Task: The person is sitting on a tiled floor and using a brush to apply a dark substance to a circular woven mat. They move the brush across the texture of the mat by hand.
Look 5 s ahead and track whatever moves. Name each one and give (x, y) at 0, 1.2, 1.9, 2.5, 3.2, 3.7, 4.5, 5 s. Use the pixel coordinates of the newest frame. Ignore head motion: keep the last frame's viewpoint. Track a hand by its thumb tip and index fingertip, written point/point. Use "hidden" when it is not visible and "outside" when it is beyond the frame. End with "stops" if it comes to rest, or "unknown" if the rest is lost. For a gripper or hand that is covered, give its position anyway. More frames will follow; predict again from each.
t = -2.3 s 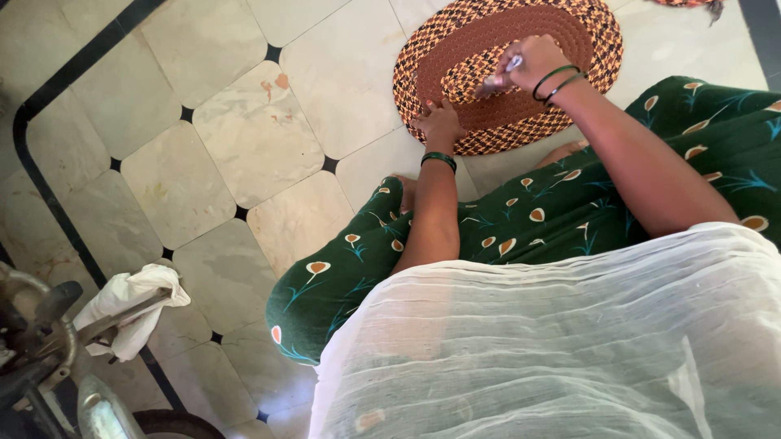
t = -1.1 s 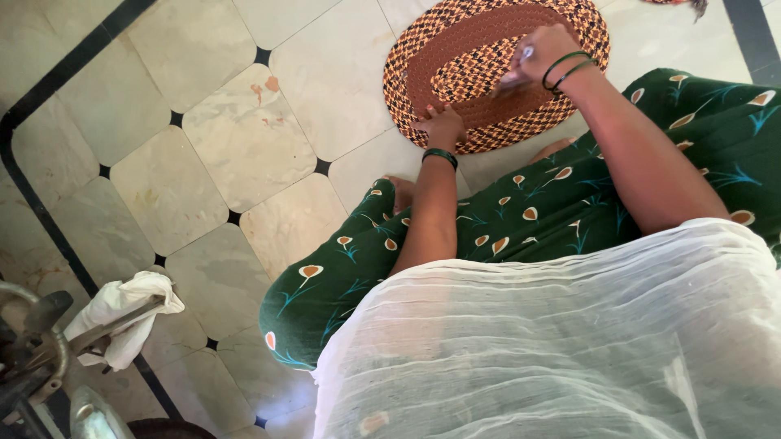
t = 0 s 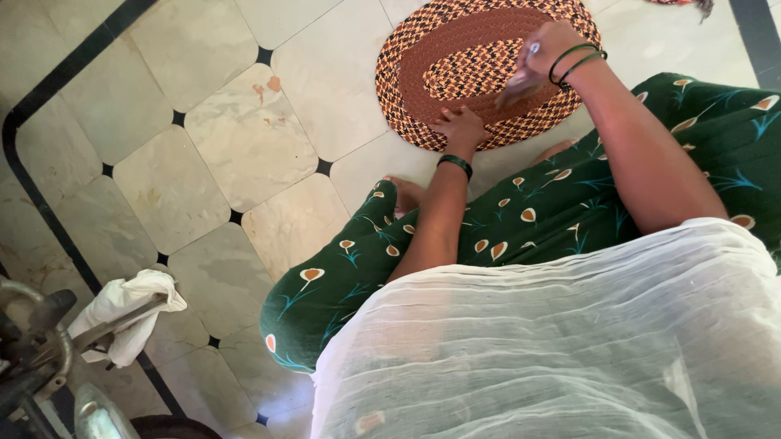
white-handled brush: (522, 76) (548, 43) (513, 44) (491, 62) (501, 60) (512, 64) (500, 62) (517, 52)
left hand: (486, 136)/(459, 105) (471, 136)/(458, 99) (479, 142)/(459, 99) (477, 141)/(459, 101) (469, 135)/(461, 108) (491, 139)/(466, 104) (438, 115)/(432, 83) (454, 139)/(437, 97)
right hand: (528, 59)/(521, 64) (542, 43)/(548, 38) (511, 53)/(515, 41) (503, 57)/(502, 47) (503, 62)/(507, 49) (513, 61)/(518, 52) (482, 79)/(494, 65) (508, 64)/(511, 51)

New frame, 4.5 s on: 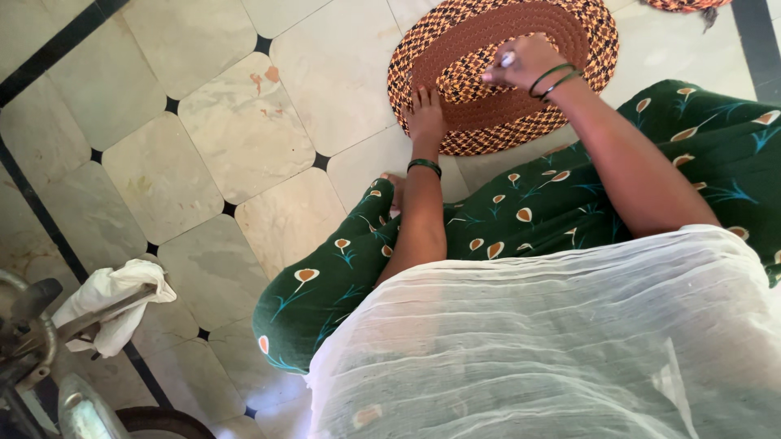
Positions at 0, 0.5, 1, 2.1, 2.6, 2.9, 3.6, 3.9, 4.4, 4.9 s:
white-handled brush: (502, 67) (518, 58) (534, 47) (511, 55) (499, 46) (477, 72) (531, 52) (493, 79) (497, 78) (512, 68)
left hand: (437, 117)/(432, 84) (452, 141)/(437, 99) (456, 145)/(443, 99) (458, 143)/(444, 99) (456, 143)/(445, 99) (456, 143)/(444, 99) (454, 143)/(444, 100) (456, 145)/(442, 101) stops
right hand: (483, 83)/(496, 70) (509, 69)/(513, 56) (524, 60)/(540, 48) (500, 69)/(505, 57) (485, 75)/(489, 57) (480, 87)/(480, 73) (519, 64)/(527, 53) (489, 82)/(491, 73) (490, 88)/(495, 77) (506, 75)/(514, 72)

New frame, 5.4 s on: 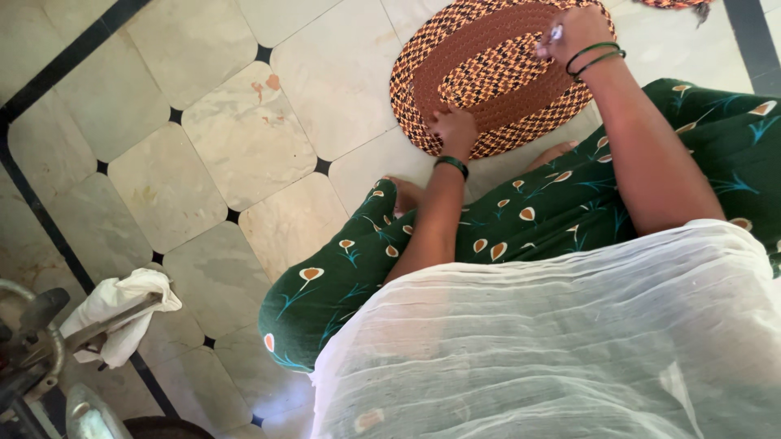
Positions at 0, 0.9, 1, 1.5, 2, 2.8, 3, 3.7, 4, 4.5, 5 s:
oval brown and orange woven mat: (502, 68) (481, 64) (481, 63) (481, 64) (481, 62) (477, 62) (473, 64) (473, 69) (478, 69) (479, 61) (474, 53)
white-handled brush: (553, 35) (512, 78) (528, 76) (530, 72) (526, 77) (537, 64) (536, 65) (533, 81) (534, 64) (540, 61) (539, 59)
left hand: (468, 124)/(451, 103) (479, 147)/(459, 106) (482, 147)/(460, 107) (484, 148)/(463, 111) (484, 131)/(462, 105) (484, 132)/(460, 104) (473, 130)/(454, 103) (455, 117)/(450, 103) (452, 117)/(450, 104) (470, 121)/(450, 93) (476, 131)/(455, 90)
right hand: (539, 50)/(550, 43) (514, 80)/(513, 72) (529, 71)/(527, 66) (523, 78)/(532, 69) (526, 66)/(524, 66) (536, 60)/(535, 62) (537, 63)/(533, 58) (533, 65)/(540, 60) (541, 53)/(533, 57) (550, 46)/(545, 51) (529, 58)/(538, 51)

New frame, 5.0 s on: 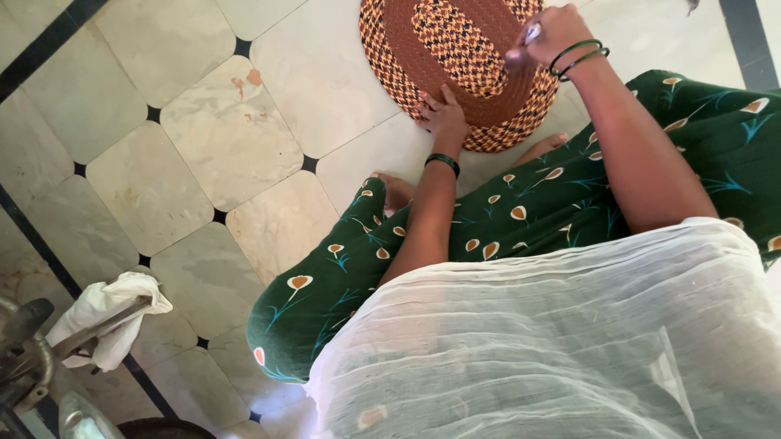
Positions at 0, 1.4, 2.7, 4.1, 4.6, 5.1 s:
white-handled brush: (524, 52) (512, 61) (512, 74) (487, 72) (493, 59) (495, 47)
left hand: (463, 127)/(441, 86) (447, 121)/(421, 91) (434, 122)/(419, 91) stops
right hand: (513, 52)/(522, 44) (509, 80)/(507, 66) (510, 67)/(509, 64) (491, 75)/(488, 66) (490, 70)/(492, 57) (491, 59)/(493, 48)

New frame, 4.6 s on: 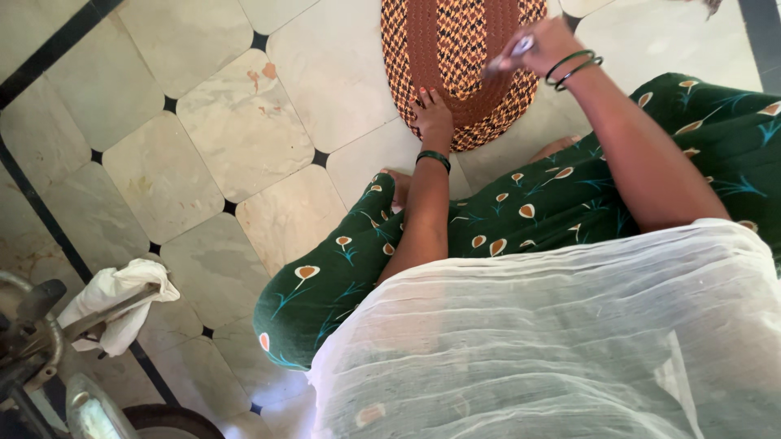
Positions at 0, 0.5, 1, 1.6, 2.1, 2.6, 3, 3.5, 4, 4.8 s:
white-handled brush: (506, 57) (509, 46) (513, 38) (527, 35) (545, 32) (541, 48) (510, 74) (501, 63) (474, 75) (542, 58)
left hand: (445, 122)/(429, 89) (444, 122)/(429, 89) (444, 123)/(430, 90) (444, 124)/(430, 90) (445, 122)/(430, 90) (445, 123)/(430, 90) (446, 122)/(432, 89) (448, 123)/(432, 88) (446, 115)/(442, 89) (456, 115)/(454, 105)
right hand: (503, 68)/(506, 56) (505, 58)/(507, 47) (511, 53)/(514, 39) (522, 47)/(528, 36) (528, 41)/(532, 41) (539, 43)/(540, 41) (513, 60)/(516, 58) (492, 64)/(504, 53) (477, 76)/(483, 64) (541, 51)/(554, 42)

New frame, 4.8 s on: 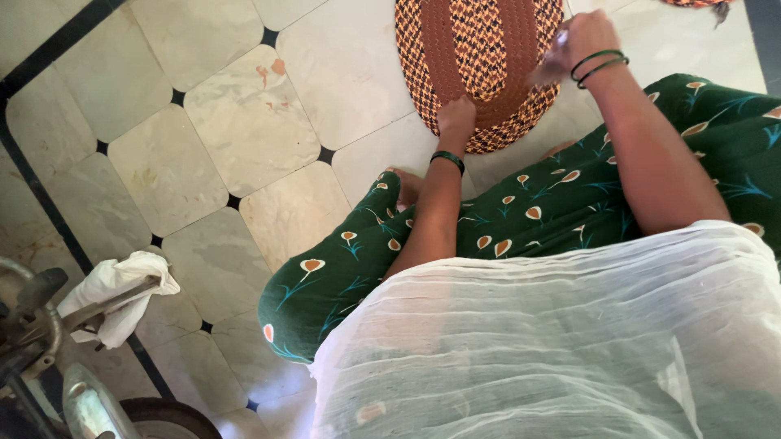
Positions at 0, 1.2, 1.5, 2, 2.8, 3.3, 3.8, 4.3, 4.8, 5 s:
white-handled brush: (552, 60) (534, 62) (478, 78) (519, 57) (476, 72) (489, 75) (521, 48) (551, 39) (524, 46) (521, 42)
left hand: (464, 115)/(462, 106) (437, 119)/(430, 92) (437, 115)/(431, 92) (437, 118)/(432, 92) (439, 112)/(435, 97) (447, 110)/(447, 111) (451, 120)/(451, 112) (449, 114)/(452, 111) (444, 111)/(435, 86) (443, 114)/(431, 89)
right hand: (551, 53)/(564, 43) (534, 63)/(543, 50) (487, 86)/(480, 79) (520, 61)/(523, 59) (483, 79)/(483, 70) (484, 84)/(489, 75) (524, 54)/(518, 49) (549, 45)/(563, 30) (525, 47)/(531, 43) (524, 49)/(523, 44)

